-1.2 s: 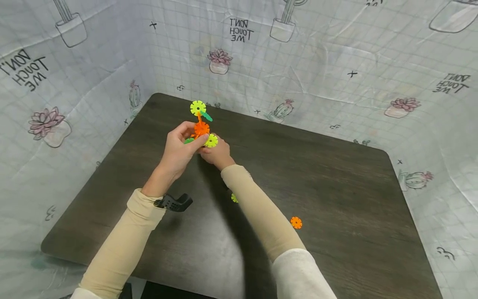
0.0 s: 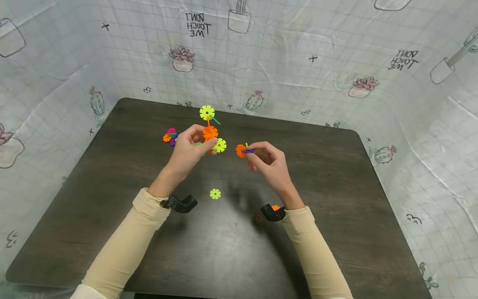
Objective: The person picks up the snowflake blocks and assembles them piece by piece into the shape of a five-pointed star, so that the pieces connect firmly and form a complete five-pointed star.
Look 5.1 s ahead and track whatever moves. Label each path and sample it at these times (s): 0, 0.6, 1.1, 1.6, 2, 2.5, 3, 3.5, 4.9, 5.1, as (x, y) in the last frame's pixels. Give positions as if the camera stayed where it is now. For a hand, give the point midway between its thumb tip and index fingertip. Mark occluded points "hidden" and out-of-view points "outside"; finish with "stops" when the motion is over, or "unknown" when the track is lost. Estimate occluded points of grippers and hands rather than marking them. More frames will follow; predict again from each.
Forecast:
large orange, yellow and green snowflake block assembly: (211, 132) (217, 134) (217, 136) (217, 138) (216, 139) (215, 141) (215, 143) (218, 146) (213, 141) (212, 140)
orange, blue and yellow snowflake block cluster: (244, 150) (243, 156) (240, 155) (241, 156) (241, 156) (241, 158) (240, 160) (239, 163) (234, 161) (231, 161)
left hand: (223, 138) (230, 140) (229, 142) (230, 144) (231, 144) (232, 144) (233, 146) (237, 151) (238, 164) (236, 161)
right hand: (255, 152) (257, 162) (252, 160) (254, 156) (254, 156) (252, 158) (247, 156) (246, 161) (242, 160) (239, 160)

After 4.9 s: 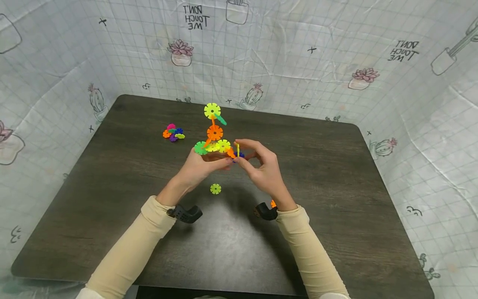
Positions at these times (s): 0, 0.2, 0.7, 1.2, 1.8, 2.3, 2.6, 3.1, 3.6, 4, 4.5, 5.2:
large orange, yellow and green snowflake block assembly: (214, 134) (213, 132) (195, 129) (192, 125) (195, 123) (203, 125) (209, 127) (215, 128) (218, 128) (222, 129) stops
orange, blue and yellow snowflake block cluster: (236, 153) (233, 153) (217, 147) (213, 145) (213, 144) (219, 147) (222, 148) (226, 150) (228, 152) (230, 153) stops
yellow snowflake block: (216, 189) (216, 189) (216, 189) (216, 189) (214, 194) (223, 178) (237, 146) (240, 137) (240, 138) (239, 141) (238, 142) (237, 145)
left hand: (240, 156) (238, 153) (225, 145) (219, 142) (219, 139) (226, 142) (230, 141) (235, 142) (237, 146) (239, 148) stops
right hand: (244, 152) (241, 151) (234, 166) (227, 191) (222, 195) (232, 176) (247, 144) (252, 135) (250, 136) (249, 139) (248, 140) (247, 143)

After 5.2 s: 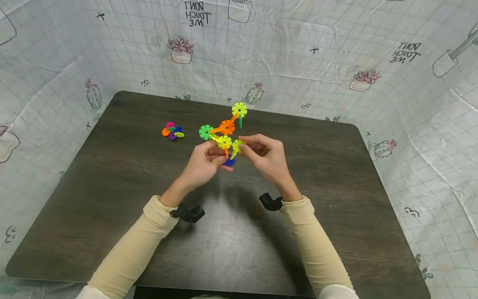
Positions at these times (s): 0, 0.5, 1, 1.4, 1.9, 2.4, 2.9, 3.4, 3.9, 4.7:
large orange, yellow and green snowflake block assembly: (226, 129) (219, 129) (222, 130) (215, 130) (208, 124) (194, 121) (161, 113) (145, 116) (147, 115) (177, 113)
orange, blue and yellow snowflake block cluster: (230, 157) (224, 155) (222, 158) (220, 157) (209, 157) (196, 154) (169, 151) (153, 154) (156, 153) (179, 149)
yellow snowflake block: (238, 145) (233, 146) (230, 147) (229, 146) (221, 144) (209, 141) (181, 134) (166, 137) (169, 137) (192, 134)
blue, purple and yellow snowflake block cluster: (178, 134) (178, 134) (178, 134) (178, 134) (178, 134) (178, 134) hidden hidden hidden (202, 127)
left hand: (237, 152) (232, 151) (234, 143) (233, 146) (226, 142) (212, 139) (186, 132) (169, 135) (172, 134) (196, 133)
right hand: (248, 144) (243, 145) (241, 145) (239, 144) (231, 143) (223, 129) (193, 115) (183, 126) (189, 133) (210, 130)

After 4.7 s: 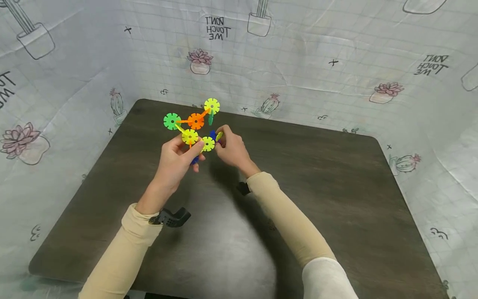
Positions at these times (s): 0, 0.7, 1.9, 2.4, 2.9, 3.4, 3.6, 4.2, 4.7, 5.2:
large orange, yellow and green snowflake block assembly: (194, 122) (220, 121) (236, 131) (239, 132) (238, 129) (239, 123) (242, 119) (247, 115) (244, 126) (242, 128)
orange, blue and yellow snowflake block cluster: (194, 158) (214, 155) (228, 166) (229, 166) (227, 163) (225, 152) (224, 146) (226, 139) (220, 146) (216, 146)
yellow snowflake block: (208, 144) (230, 144) (244, 155) (246, 156) (243, 152) (243, 146) (244, 142) (244, 137) (237, 146) (233, 146)
blue, purple and yellow snowflake block cluster: (217, 136) (249, 149) (259, 159) (259, 160) (258, 156) (259, 151) (259, 147) (259, 146) (253, 154) (248, 158)
left hand: (212, 142) (235, 142) (249, 151) (251, 153) (249, 150) (248, 143) (247, 142) (259, 152) (261, 149) (256, 151)
right hand: (224, 139) (263, 153) (270, 161) (269, 163) (268, 159) (269, 154) (270, 151) (271, 151) (264, 159) (268, 169)

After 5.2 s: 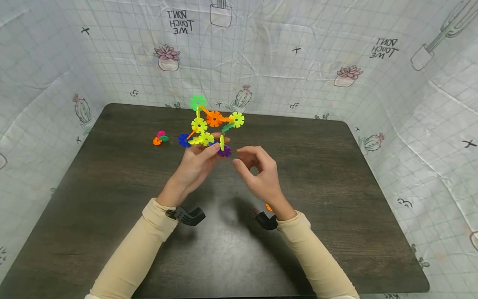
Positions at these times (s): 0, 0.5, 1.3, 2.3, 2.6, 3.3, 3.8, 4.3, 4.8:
large orange, yellow and green snowflake block assembly: (213, 120) (207, 110) (215, 110) (220, 108) (222, 109) (223, 108) stops
orange, blue and yellow snowflake block cluster: (188, 140) (181, 129) (186, 125) (191, 127) (192, 128) (193, 125) stops
yellow snowflake block: (206, 139) (200, 130) (205, 128) (212, 132) (213, 132) (213, 130) stops
blue, purple and yellow snowflake block cluster: (222, 148) (215, 140) (220, 139) stops
brown snowflake block: (253, 213) (253, 212) (241, 146) (236, 126) (234, 128) (230, 129) stops
left hand: (230, 141) (223, 133) (229, 134) (235, 138) stops
right hand: (244, 158) (258, 216) (251, 147) (246, 125) (245, 128) (241, 130) stops

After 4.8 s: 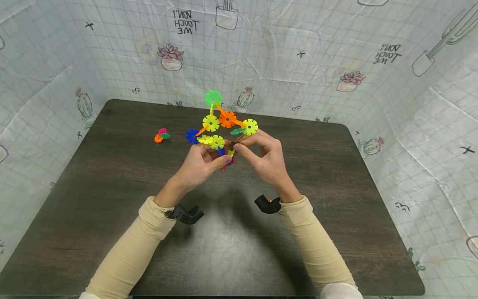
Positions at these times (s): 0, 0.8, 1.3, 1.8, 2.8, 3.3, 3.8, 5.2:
large orange, yellow and green snowflake block assembly: (226, 120) (227, 123) (228, 122) (224, 122) (220, 126) (219, 127) (220, 129) (213, 131)
orange, blue and yellow snowflake block cluster: (196, 136) (194, 135) (195, 130) (190, 125) (188, 128) (188, 128) (188, 128) (182, 127)
yellow snowflake block: (217, 142) (214, 144) (211, 140) (206, 135) (203, 139) (202, 140) (202, 141) (189, 142)
blue, purple and yellow snowflake block cluster: (228, 155) (223, 158) (220, 155) (214, 152) (210, 157) (209, 158) (205, 159) hidden
brown snowflake block: (234, 145) (232, 149) (228, 148) (222, 143) (220, 146) (218, 148) (216, 150) (204, 153)
left hand: (240, 153) (232, 148) (220, 133) (206, 126) (205, 130) (206, 131) (204, 130) (199, 126)
right hand: (244, 148) (249, 142) (248, 142) (253, 148) (249, 131) (243, 136) (241, 135) (233, 139)

